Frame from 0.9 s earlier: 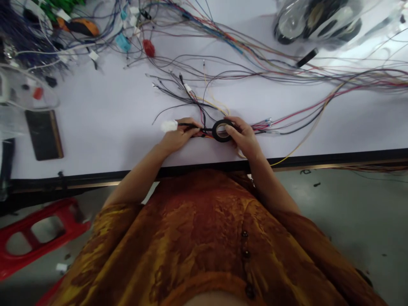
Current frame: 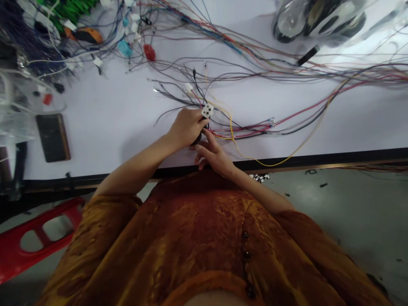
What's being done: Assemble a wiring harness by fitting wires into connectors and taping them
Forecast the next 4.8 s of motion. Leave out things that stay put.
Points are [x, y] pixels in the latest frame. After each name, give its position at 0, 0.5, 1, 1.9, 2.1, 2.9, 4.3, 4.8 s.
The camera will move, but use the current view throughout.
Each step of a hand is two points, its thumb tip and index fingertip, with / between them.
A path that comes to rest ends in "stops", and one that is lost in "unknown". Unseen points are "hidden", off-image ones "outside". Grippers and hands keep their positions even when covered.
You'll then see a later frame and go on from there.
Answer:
black tape roll: [197, 139] [193, 122] [215, 119] [216, 129] [225, 125] [267, 106] stops
left hand: [208, 121]/[205, 125] [201, 140]/[206, 138] [199, 135]/[202, 137] [205, 133]/[203, 135] [204, 131]/[202, 135] [196, 126]/[197, 129] [183, 140]/[186, 136] [183, 139]/[187, 137]
right hand: [194, 146]/[197, 128] [201, 117]/[200, 118] [216, 118]/[214, 109] [210, 136]/[208, 132] [203, 143]/[203, 145] [203, 132]/[199, 131] [203, 133]/[201, 129] [204, 120]/[213, 122]

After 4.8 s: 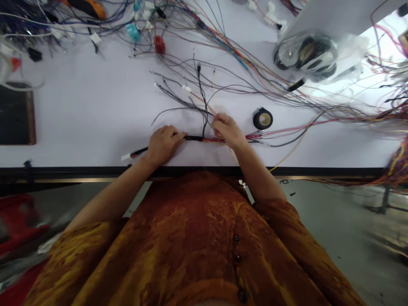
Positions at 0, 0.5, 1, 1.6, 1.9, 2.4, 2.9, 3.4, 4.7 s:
wiring harness with white connectors: [203, 139] [203, 140] [204, 139] [207, 135] [207, 136] [205, 135] [204, 139] [194, 136] [194, 135]
left hand: [183, 138]/[186, 136] [182, 138]/[184, 134] [212, 136]/[213, 125] [213, 140]/[212, 139] [214, 137]/[212, 138] [212, 135]/[212, 136] [178, 107]/[183, 109] [145, 111]/[161, 120] [151, 123]/[160, 120]
right hand: [208, 122]/[217, 126] [217, 102]/[221, 114] [226, 92]/[215, 100] [238, 79]/[237, 86] [226, 120]/[229, 114] [245, 103]/[244, 116] unknown

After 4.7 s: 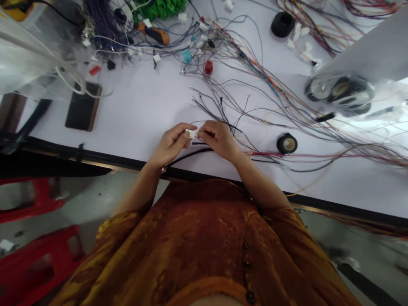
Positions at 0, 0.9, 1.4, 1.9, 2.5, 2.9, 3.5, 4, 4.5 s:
black tape roll: [287, 144] [287, 144] [287, 144] [287, 144] [287, 144] [287, 144] [287, 144] [276, 132] [211, 134]
wiring harness with white connectors: [223, 149] [225, 149] [236, 161] [239, 157] [229, 152] [228, 152] [229, 150] [229, 150] [223, 149]
right hand: [198, 133]/[200, 140] [193, 139]/[194, 144] [205, 153]/[215, 157] [197, 142]/[196, 145] [197, 144]/[198, 148] [198, 143]/[199, 147] [216, 144]/[215, 146] [276, 134]/[279, 127] [208, 130]/[207, 126]

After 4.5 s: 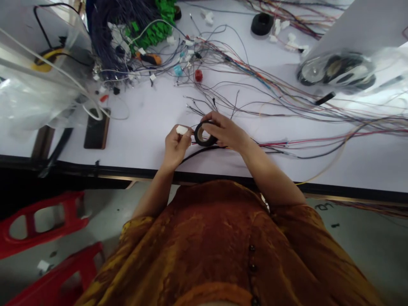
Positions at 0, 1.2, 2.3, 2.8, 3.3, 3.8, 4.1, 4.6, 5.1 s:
black tape roll: [206, 133] [214, 147] [225, 135] [230, 129] [233, 144] [241, 130] [244, 133] [226, 137] [235, 130]
wiring harness with white connectors: [220, 145] [229, 144] [236, 144] [238, 143] [228, 140] [229, 140] [228, 140] [232, 144] [225, 139]
left hand: [193, 130]/[191, 132] [196, 120]/[191, 128] [230, 145]/[227, 145] [231, 145]/[226, 146] [226, 121]/[224, 127] [219, 133]/[218, 135] [227, 131]/[224, 133] [235, 152]/[238, 154] [223, 131]/[220, 133]
right hand: [202, 129]/[201, 127] [214, 154]/[212, 141] unknown

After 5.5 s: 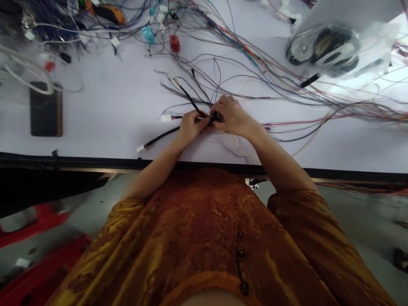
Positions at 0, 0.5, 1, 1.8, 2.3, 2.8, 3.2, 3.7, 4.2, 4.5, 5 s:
black tape roll: [218, 115] [219, 119] [273, 107] [282, 111] stops
wiring harness with white connectors: [209, 122] [211, 122] [210, 121] [207, 125] [206, 130] stops
left hand: [209, 119]/[209, 119] [211, 120]/[210, 121] [211, 116]/[208, 121] [197, 125]/[199, 123] [193, 130]/[194, 125] [185, 131]/[186, 121] [187, 132]/[190, 122] [201, 131]/[206, 126] [200, 131]/[208, 130] [200, 131]/[208, 129] [200, 130]/[199, 129]
right hand: [211, 123]/[209, 113] [211, 124]/[210, 127] [255, 101]/[264, 98] [235, 128]/[231, 125] [260, 132]/[255, 131] [294, 138]/[290, 139] [296, 134]/[292, 130] [247, 127]/[243, 129] [255, 94]/[251, 93] [252, 99]/[250, 96] [219, 124]/[216, 126]

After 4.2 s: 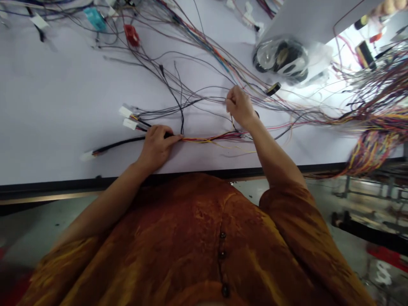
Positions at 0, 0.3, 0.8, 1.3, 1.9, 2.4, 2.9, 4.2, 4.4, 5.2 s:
wiring harness with white connectors: [182, 138] [182, 137] [181, 136] [184, 134] [190, 123] [185, 123] [182, 123] [187, 135] [188, 130] [184, 137]
left hand: [173, 140]/[182, 137] [174, 140]/[182, 137] [173, 138]/[173, 136] [175, 135]/[175, 134] [178, 124]/[180, 124] [176, 122]/[178, 122] [176, 124]/[181, 123] [183, 139]/[177, 140] [184, 136]/[176, 137] [172, 142]/[182, 132]
right hand: [227, 101]/[224, 99] [225, 106]/[223, 102] [193, 132]/[191, 134] [199, 138]/[197, 142] [181, 143]/[180, 138] [192, 136]/[193, 131] [197, 154]/[194, 150] [212, 126]/[204, 121] [192, 138]/[192, 135] [161, 95]/[163, 98]

